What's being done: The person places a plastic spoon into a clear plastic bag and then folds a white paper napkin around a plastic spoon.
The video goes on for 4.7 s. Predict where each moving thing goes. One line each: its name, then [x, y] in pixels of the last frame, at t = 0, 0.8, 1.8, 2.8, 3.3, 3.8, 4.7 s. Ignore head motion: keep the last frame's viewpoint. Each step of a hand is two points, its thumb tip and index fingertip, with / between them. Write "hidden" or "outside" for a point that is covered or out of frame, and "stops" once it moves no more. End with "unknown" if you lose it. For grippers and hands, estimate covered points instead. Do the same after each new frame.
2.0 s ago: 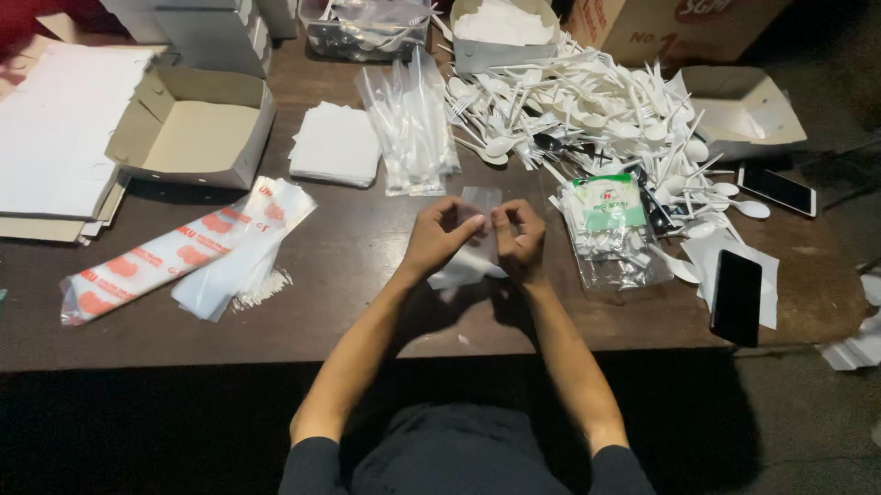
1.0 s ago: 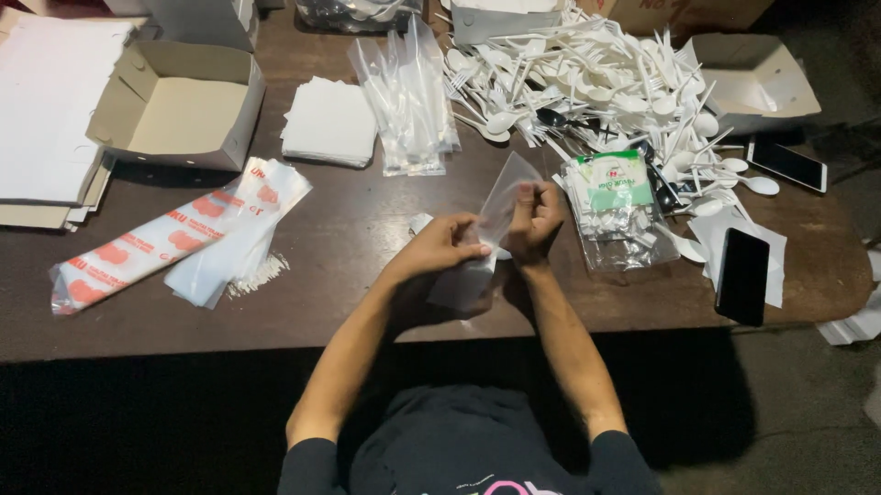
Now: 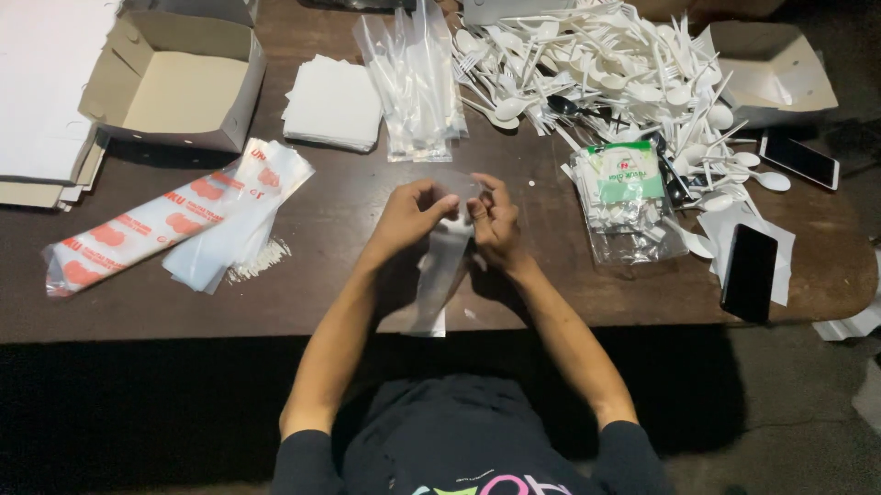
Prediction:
clear plastic bag: [443, 256] [418, 248] [434, 273] [432, 273] [434, 276] [435, 272] [442, 260]
napkin-wrapped plastic cutlery: [451, 229] [425, 214] [498, 141] [497, 147] [509, 144] [509, 145] [467, 177]
left hand: [459, 199]/[454, 202] [421, 190]/[410, 175] [443, 206]/[444, 191] [454, 210]/[465, 195] [455, 209]/[467, 196] [455, 209]/[469, 198] [451, 188]/[463, 176]
right hand: [473, 199]/[475, 176] [439, 221]/[452, 216] [499, 126]/[534, 95] [508, 124]/[575, 106] [525, 118]/[593, 108] [526, 118]/[597, 110] [468, 150]/[531, 118]

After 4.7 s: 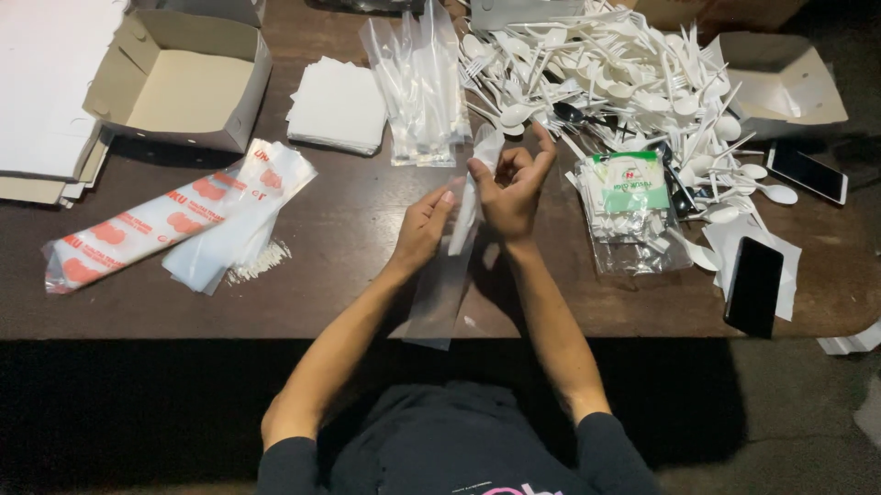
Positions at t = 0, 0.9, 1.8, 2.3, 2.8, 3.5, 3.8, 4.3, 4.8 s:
clear plastic bag: [445, 268] [431, 257] [429, 259] [442, 248] [477, 219] [457, 233] [478, 229] [452, 244] [452, 244]
napkin-wrapped plastic cutlery: [472, 190] [446, 226] [440, 241] [443, 248] [474, 224] [461, 236] [474, 232] [444, 246] [444, 246]
left hand: [455, 196]/[468, 184] [437, 188]/[450, 169] [440, 190]/[453, 168] [456, 207]/[449, 176] [478, 240]/[478, 218] [448, 236]/[443, 218] [457, 224]/[449, 202] [618, 278]/[628, 237] [626, 271]/[640, 233]
right hand: [473, 158]/[537, 127] [468, 176]/[466, 167] [464, 193]/[465, 204] [467, 172]/[467, 178] [520, 146]/[518, 149] [497, 222]/[509, 204] [528, 199]/[542, 188] [666, 279]/[663, 280] [659, 254]/[665, 240]

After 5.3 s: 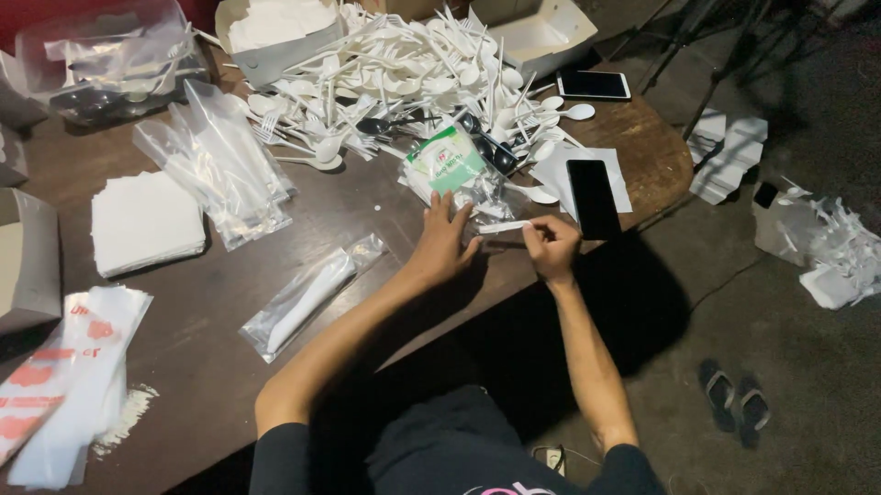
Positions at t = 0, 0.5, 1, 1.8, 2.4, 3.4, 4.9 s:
clear plastic bag: [312, 297] [312, 297] [316, 285] [307, 297] [310, 300] [327, 303] [326, 317]
napkin-wrapped plastic cutlery: [308, 301] [316, 294] [323, 287] [322, 296] hidden [326, 308] [325, 322]
paper-wrapped toothpick: [504, 227] [428, 219] [379, 231] [392, 243] [398, 238] [366, 256] [363, 262]
left hand: [479, 242]/[470, 206] [348, 234]/[349, 222] [316, 280]/[315, 268] [337, 271]/[321, 251] [350, 257]/[355, 258] [333, 268]/[337, 256] [350, 269]/[348, 245]
right hand: [527, 224]/[527, 224] [450, 217]/[449, 218] [395, 222]/[393, 224] [404, 232]/[403, 236] [417, 226]/[411, 220] [383, 248]/[386, 241] [377, 262]/[378, 257]

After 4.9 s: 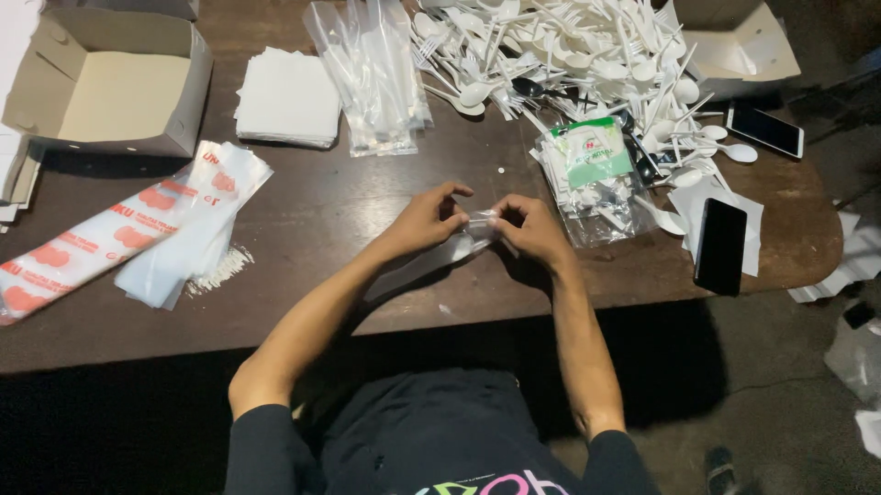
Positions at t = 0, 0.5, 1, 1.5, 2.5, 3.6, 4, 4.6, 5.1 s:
clear plastic bag: [432, 256] [432, 259] [433, 260] [436, 254] [428, 193] [430, 202] [432, 201] [377, 88] [376, 82]
napkin-wrapped plastic cutlery: [428, 260] [428, 263] [428, 264] [431, 258] [429, 210] [430, 211] [431, 208] [373, 90] hidden
left hand: [466, 220]/[473, 195] [467, 224]/[477, 200] [465, 220]/[474, 197] [463, 208]/[469, 188] [423, 157]/[429, 150] [392, 162]/[405, 151] [397, 152]/[396, 142] [366, 137]/[356, 128] [377, 153]/[355, 119]
right hand: [492, 223]/[494, 219] [489, 224]/[485, 219] [498, 225]/[503, 220] [480, 235]/[475, 209] [450, 135]/[482, 95] [452, 156]/[435, 158] [417, 154]/[417, 140] [406, 169]/[396, 136] [391, 63]/[394, 25]

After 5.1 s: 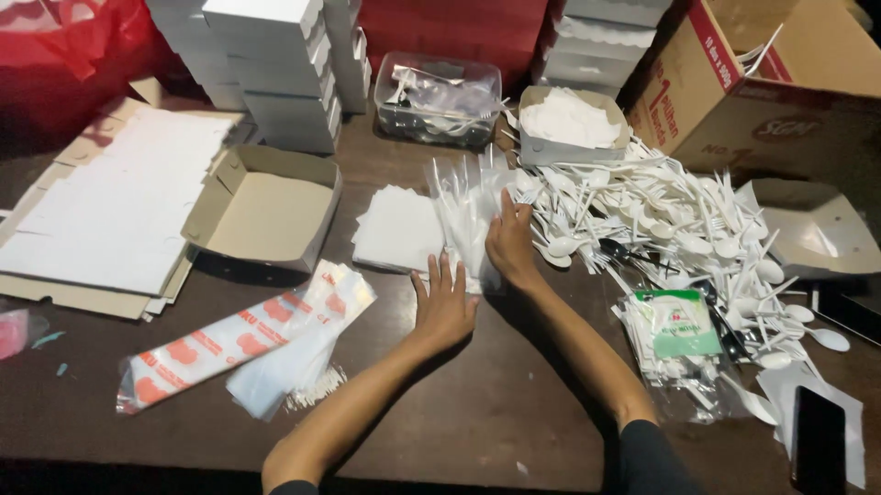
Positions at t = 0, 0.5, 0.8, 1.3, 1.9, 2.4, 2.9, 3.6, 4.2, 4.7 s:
white plastic spoon: hidden hidden hidden hidden [593, 280] [509, 314] [501, 353] [497, 372] stops
left hand: [477, 302]/[460, 266] [478, 299]/[464, 260] [482, 296]/[480, 270] [569, 280]/[573, 266] [608, 275]/[614, 266] [516, 313]/[514, 290] [501, 344]/[499, 322] [580, 294]/[578, 285] [622, 263]/[615, 259] [593, 267]/[595, 271]
right hand: [496, 218]/[504, 189] [481, 217]/[507, 192] [554, 254]/[563, 243] [591, 295]/[596, 288] [606, 304]/[604, 282] [526, 346]/[521, 338] [507, 383]/[512, 376] [608, 301]/[609, 297] [620, 304]/[623, 298] [607, 307]/[611, 291]

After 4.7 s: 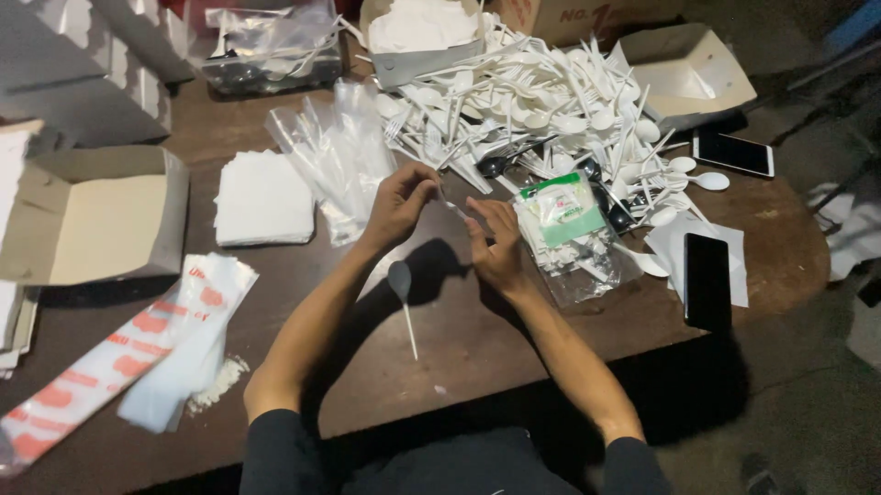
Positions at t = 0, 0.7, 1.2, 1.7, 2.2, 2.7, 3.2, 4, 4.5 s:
white plastic fork: [456, 208] [407, 295] stops
white paper napkin: [264, 197] [264, 197] [264, 197] [264, 197] [266, 197] [265, 195] [250, 183] [302, 137] [412, 214]
left hand: [439, 180]/[444, 184] [376, 281]/[389, 271] [361, 267]/[365, 257] [296, 239]/[292, 224] [284, 231]/[282, 225] [266, 211]/[264, 205] [194, 179]/[190, 173] [290, 190]/[282, 182] [407, 253]/[418, 230]
right hand: [469, 217]/[469, 199] [405, 307]/[413, 312] [401, 308]/[418, 315] [331, 297]/[346, 296] [305, 291]/[320, 285] [291, 260]/[300, 234] [279, 258]/[287, 215] [302, 261]/[322, 162] [386, 266]/[444, 196]

